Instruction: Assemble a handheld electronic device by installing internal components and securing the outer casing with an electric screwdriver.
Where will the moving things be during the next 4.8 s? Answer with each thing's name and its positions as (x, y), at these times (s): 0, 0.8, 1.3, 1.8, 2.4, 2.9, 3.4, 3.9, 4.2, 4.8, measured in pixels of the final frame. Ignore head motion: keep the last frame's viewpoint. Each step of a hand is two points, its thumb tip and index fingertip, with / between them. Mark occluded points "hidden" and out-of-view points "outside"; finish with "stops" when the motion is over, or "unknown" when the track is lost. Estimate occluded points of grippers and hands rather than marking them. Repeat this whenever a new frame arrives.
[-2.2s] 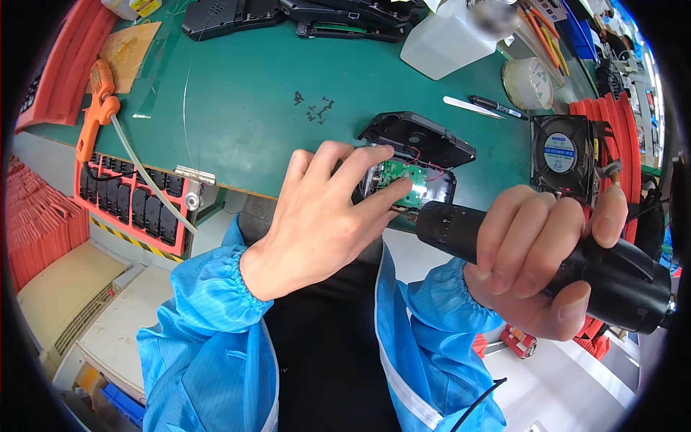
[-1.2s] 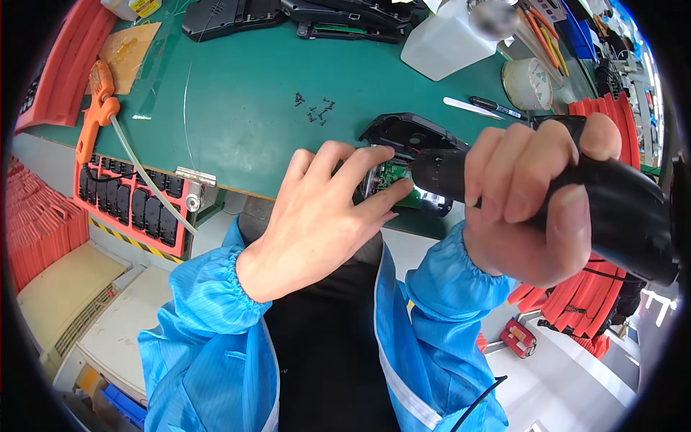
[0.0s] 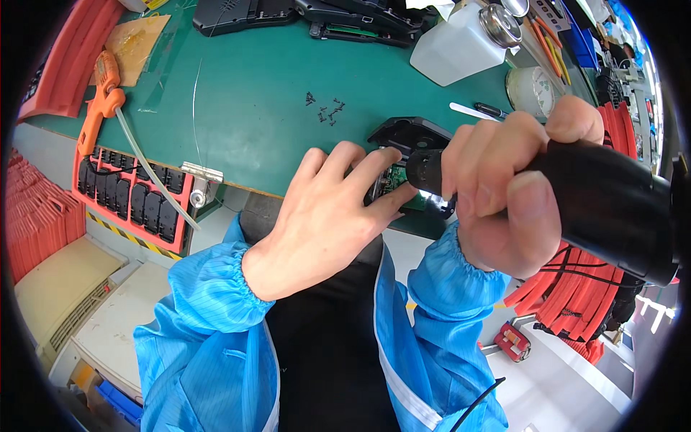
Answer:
black electric screwdriver: (551, 194) (508, 36) (534, 72) (559, 267) (553, 269) (550, 268) (565, 264) (574, 212) stops
left hand: (375, 214)/(400, 191) (374, 217)/(395, 194) (377, 216)/(397, 192) (387, 227)/(409, 191) (380, 218)/(409, 189) (375, 216)/(407, 188) (381, 219)/(406, 187) unknown
right hand: (537, 175)/(558, 103) outside (548, 43)/outside (593, 327)/(620, 239) (577, 321)/(607, 240) (573, 320)/(608, 241) (588, 307)/(620, 231) (586, 212)/(595, 155) (584, 205)/(592, 154) (570, 181)/(581, 156)

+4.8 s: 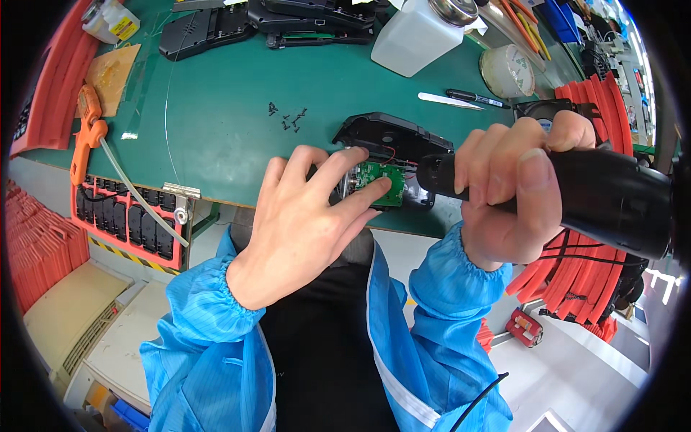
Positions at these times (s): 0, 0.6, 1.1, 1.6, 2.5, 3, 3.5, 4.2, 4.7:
black electric screwdriver: (551, 189) (561, 195) (482, 103) (551, 214) (529, 237) (529, 245) (541, 248) (536, 259) (599, 167)
handheld device body with circuit board and screen: (387, 185) (386, 185) (368, 181) (384, 184) (389, 184) stops
right hand: (542, 158)/(555, 128) (578, 205)/(599, 127) (448, 53)/outside (624, 269)/(637, 159) (569, 280)/(589, 195) (557, 299)/(588, 209) (541, 275)/(583, 201) (509, 257)/(553, 213) (635, 141)/(633, 114)

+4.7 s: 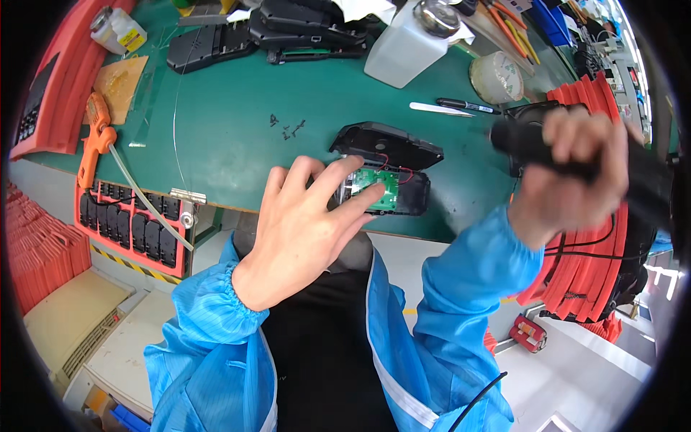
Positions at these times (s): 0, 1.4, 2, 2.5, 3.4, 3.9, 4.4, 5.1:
black electric screwdriver: (583, 162) (516, 27) stops
handheld device body with circuit board and screen: (384, 191) (372, 208) (371, 206) (344, 211) (251, 198) (262, 189) (257, 196) (265, 197)
black plastic back cover: (388, 145) (373, 185) (370, 191) (354, 200) (263, 186) (276, 176) (279, 188) (282, 188)
green battery connector with red and black wires: hidden hidden hidden hidden hidden (352, 272) (315, 198) hidden
left hand: (351, 220)/(372, 191) (344, 220)/(330, 165) (343, 231)/(351, 182) (375, 229)/(362, 169) (270, 200)/(289, 153) (240, 208)/(299, 145) (264, 268)/(303, 142) (305, 253)/(289, 137)
right hand: (612, 130)/(610, 105) (408, 222)/(421, 205) (390, 233)/(393, 199) (360, 261)/(370, 226) (364, 165)/(363, 165) (360, 265)/(350, 256) (318, 225)/(331, 195) (307, 246)/(307, 221)

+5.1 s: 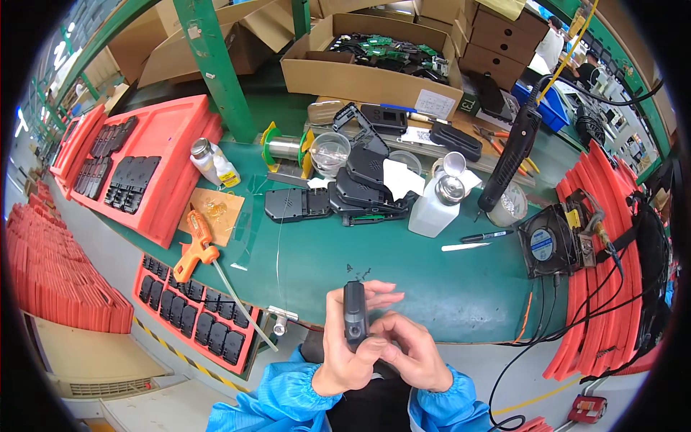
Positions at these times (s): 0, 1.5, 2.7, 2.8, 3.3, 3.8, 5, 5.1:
handheld device body with circuit board and screen: (354, 315) (399, 326) (400, 320) (398, 320) (396, 313) (414, 354) (436, 323) (438, 323)
black plastic back cover: (363, 311) hidden hidden hidden hidden (424, 346) (438, 315) (439, 316)
left hand: (381, 342)/(364, 280) (380, 310)/(395, 296) (376, 303)/(393, 286) (373, 302)/(390, 287) (370, 297)/(378, 281) (426, 371)/(410, 332) (435, 338)/(428, 288) (428, 336)/(430, 292)
right hand: (373, 349)/(373, 333) (402, 336)/(390, 312) (402, 338)/(389, 305) (399, 341)/(386, 307) (404, 343)/(380, 331) (391, 386)/(381, 358) (559, 273)/(555, 250) (548, 197)/(554, 179)

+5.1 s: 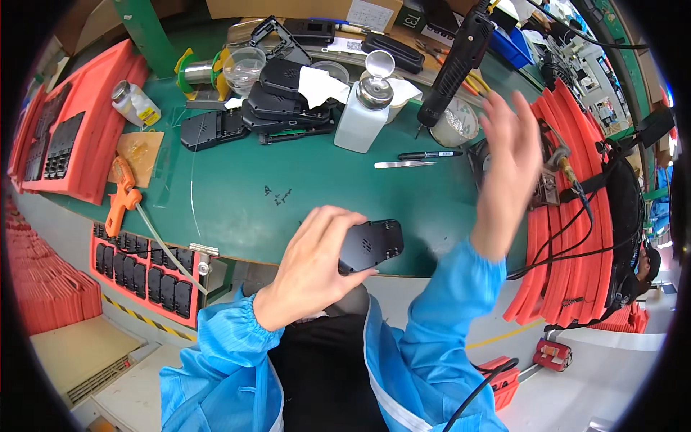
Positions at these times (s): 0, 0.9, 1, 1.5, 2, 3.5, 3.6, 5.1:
black electric screwdriver: (456, 67) (404, 196) (386, 191) (408, 220) (419, 219) (407, 226) (407, 226) (418, 167)
handheld device body with circuit board and screen: (369, 252) (328, 221) (328, 221) (328, 221) (328, 221) (328, 221) (328, 221) (353, 235)
black plastic back cover: (371, 243) (329, 216) (329, 216) (329, 216) (329, 216) (329, 216) (329, 216) (354, 229)
left hand: (365, 268)/(361, 215) (291, 246)/(278, 234) (293, 247)/(281, 234) (302, 242)/(297, 229) (298, 242)/(294, 220) (303, 254)/(297, 246) (303, 254)/(297, 246) (341, 258)/(340, 225)
right hand: (503, 110)/(512, 98) (522, 228)/(382, 137) (499, 228)/(357, 142) (534, 266)/(416, 162) (541, 253)/(438, 146) (530, 260)/(426, 167) (530, 260)/(426, 165) (340, 158)/(373, 129)

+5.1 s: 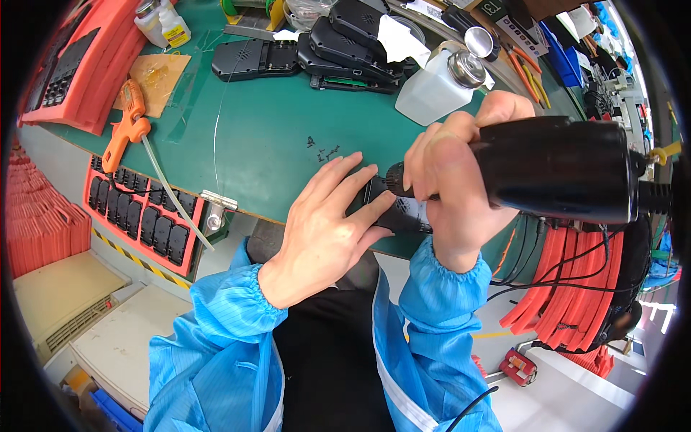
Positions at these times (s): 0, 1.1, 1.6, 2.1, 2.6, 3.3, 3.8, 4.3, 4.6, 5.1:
black electric screwdriver: (518, 171) (458, 103) (510, 205) (520, 217) (525, 259) (503, 269) (504, 253) (540, 177) (454, 99) (499, 163)
handheld device body with circuit board and screen: (402, 214) (394, 219) (394, 219) (394, 219) (408, 211) (397, 207) (396, 207) (376, 209) stops
black plastic back cover: (404, 207) (394, 216) (394, 216) (394, 216) (409, 204) (399, 203) (397, 201) (377, 202) stops
left hand: (376, 234)/(386, 198) (333, 203)/(315, 189) (331, 196)/(331, 180) (339, 208)/(342, 190) (377, 229)/(399, 180) (380, 228)/(398, 187) (377, 228)/(398, 184) (374, 231)/(366, 193) (321, 192)/(301, 186) (330, 173)/(323, 161)
right hand: (435, 132)/(481, 112) (386, 76)/(422, 36) (557, 220)/(566, 134) (545, 231)/(562, 149) (486, 260)/(533, 195) (405, 259)/(483, 201) (416, 229)/(483, 188) (563, 147)/(565, 72) (379, 74)/(411, 33) (490, 131)/(503, 65)

